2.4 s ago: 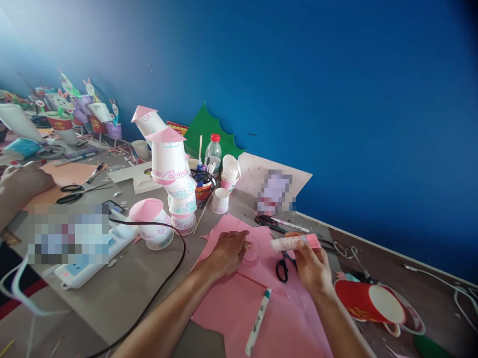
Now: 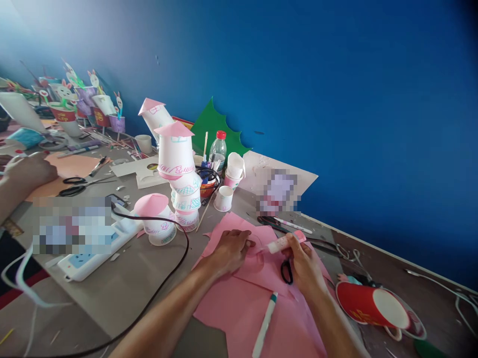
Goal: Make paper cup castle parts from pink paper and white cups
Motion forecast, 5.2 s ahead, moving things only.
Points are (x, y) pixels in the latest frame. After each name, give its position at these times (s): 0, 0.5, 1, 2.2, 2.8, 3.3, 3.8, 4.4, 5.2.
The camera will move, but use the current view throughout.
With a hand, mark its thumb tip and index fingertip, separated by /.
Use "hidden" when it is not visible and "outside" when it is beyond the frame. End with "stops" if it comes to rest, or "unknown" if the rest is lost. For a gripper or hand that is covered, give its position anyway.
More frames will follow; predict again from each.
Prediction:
pink and white glue stick: (286, 242) (275, 243) (268, 245) (272, 245) (273, 246) (310, 235) (280, 243) (271, 246) (325, 232)
left hand: (249, 241)/(254, 234) (247, 242)/(253, 234) (247, 242)/(254, 235) (247, 244)/(256, 235) (246, 251)/(259, 257) (241, 260)/(256, 262) (242, 249)/(255, 239) (244, 251)/(260, 251) (239, 255)/(256, 254)
right hand: (289, 232)/(288, 248) (277, 235)/(277, 252) (261, 243)/(266, 253) (268, 241)/(270, 257) (267, 243)/(267, 250) (309, 230)/(305, 241) (281, 238)/(274, 241) (266, 244)/(265, 253) (326, 230)/(319, 227)

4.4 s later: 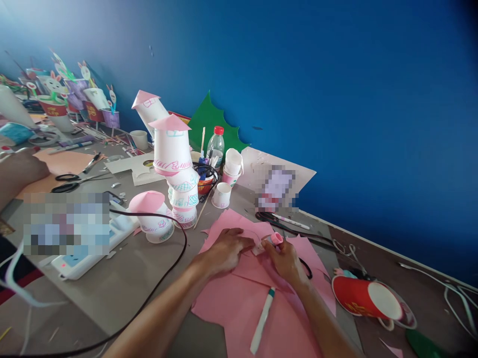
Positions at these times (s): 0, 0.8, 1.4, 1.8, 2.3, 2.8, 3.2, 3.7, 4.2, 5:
pink and white glue stick: (269, 243) (322, 227) (320, 229) (307, 239) (317, 216) (307, 213) (301, 211) (300, 223) stops
pink paper circle: (251, 249) (253, 248) (254, 254) (254, 246) (251, 218) (256, 222) (259, 230) (266, 237) (272, 240) (264, 243)
left hand: (242, 247)/(258, 247) (237, 251)/(254, 251) (247, 245)/(255, 246) (245, 238)/(258, 236) (243, 221)/(246, 216) (243, 224)/(247, 218) (247, 233)/(249, 223) (257, 243)/(261, 238) (258, 243)/(263, 232) (259, 239)/(248, 245)
right hand: (263, 240)/(262, 249) (323, 226)/(316, 222) (310, 230)/(317, 216) (300, 240)/(297, 230) (314, 216)/(311, 210) unknown

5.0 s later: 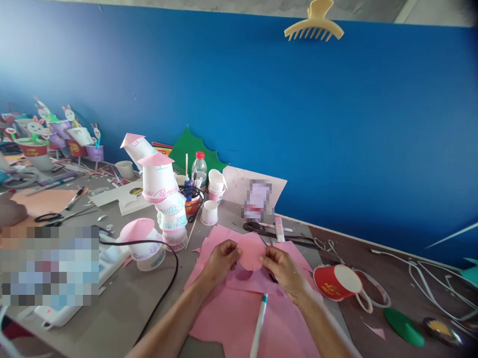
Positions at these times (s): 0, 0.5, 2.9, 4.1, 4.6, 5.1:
pink and white glue stick: (279, 229) (279, 229) (279, 229) (249, 208) (226, 213) (232, 228)
pink paper circle: (251, 252) (249, 250) (245, 253) (236, 256) stops
left hand: (246, 248)/(237, 256) (247, 253)/(240, 254) (253, 265)/(252, 250) (210, 232)/(211, 229) (211, 233)/(200, 214) (212, 227)/(199, 212)
right hand: (257, 255)/(262, 262) (257, 253)/(258, 259) (262, 249)/(250, 242) (245, 200)/(242, 201) (217, 203)/(214, 202) (233, 215)/(226, 221)

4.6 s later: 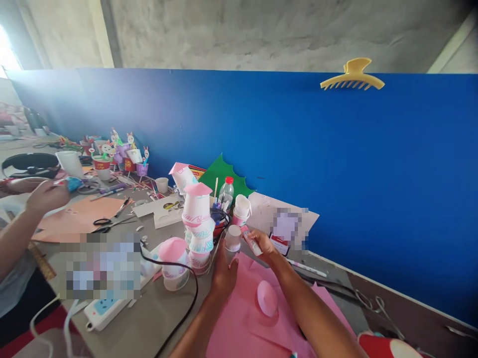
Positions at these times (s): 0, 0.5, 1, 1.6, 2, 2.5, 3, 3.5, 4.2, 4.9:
pink and white glue stick: (252, 241) (263, 262) (334, 297) (315, 296) (316, 296) (315, 299) (313, 299) (360, 294) (319, 304) (302, 324)
small white paper cup: (232, 240) (232, 247) (274, 294) (281, 303) (284, 307) (286, 311) (287, 312) (293, 321) (284, 307) (265, 279)
left hand: (235, 260)/(225, 238) (237, 254)/(225, 236) (277, 313)/(275, 274) (275, 313)/(278, 282) (274, 318)/(286, 294) (276, 317)/(288, 298) (282, 327)/(290, 302) (290, 345)/(295, 306) (277, 317)/(284, 295) (269, 293)/(268, 277)
right hand: (243, 229)/(239, 226) (263, 248)/(255, 252) (344, 285)/(318, 267) (304, 291)/(294, 286) (303, 292)/(299, 286) (303, 297)/(300, 292) (300, 298)/(299, 292) (345, 285)/(338, 286) (303, 293)/(313, 310) (290, 306)/(303, 328)

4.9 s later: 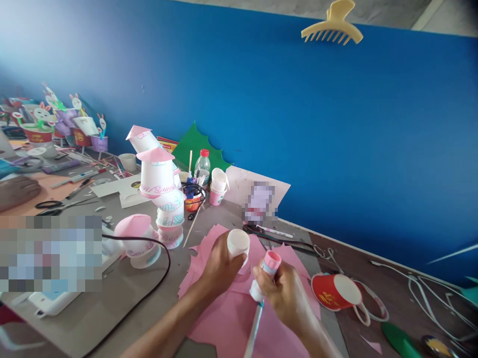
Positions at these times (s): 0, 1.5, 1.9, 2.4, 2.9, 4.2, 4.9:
pink and white glue stick: (266, 274) (281, 257) (261, 265) (279, 260) (252, 279) (274, 255) (270, 259)
small white paper cup: (238, 245) (248, 253) (246, 260) (244, 257) (242, 252) (255, 274) (254, 274)
left hand: (240, 256)/(240, 242) (246, 268)/(245, 241) (241, 267)/(246, 249) (246, 265)/(245, 247) (239, 257)/(239, 242) (246, 280)/(257, 264) (249, 279)/(257, 265)
right hand: (258, 263)/(268, 279) (269, 255)/(266, 255) (250, 265)/(249, 269) (270, 255)/(268, 257) (247, 272)/(247, 281) (263, 253)/(263, 260) (260, 256)/(258, 264)

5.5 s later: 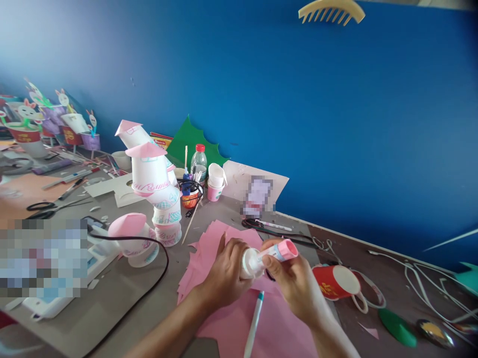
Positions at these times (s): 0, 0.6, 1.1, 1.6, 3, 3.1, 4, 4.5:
pink and white glue stick: (275, 254) (271, 260) (280, 238) (271, 247) (276, 245) (276, 245) (286, 234) (277, 230)
small white paper cup: (251, 264) (252, 266) (253, 268) (252, 264) (256, 270) (257, 271) (240, 252) (225, 236)
left hand: (244, 268)/(252, 255) (247, 272)/(256, 260) (246, 274)/(255, 256) (246, 272)/(253, 255) (253, 277)/(257, 260) (254, 279)/(258, 263) (244, 258)/(240, 242) (232, 243)/(224, 226)
right hand: (266, 254)/(264, 254) (260, 261)/(258, 260) (274, 235)/(275, 242) (260, 247)/(260, 246) (268, 237)/(278, 253) (268, 236)/(275, 251) (295, 228)/(281, 225) (287, 240)/(276, 221)

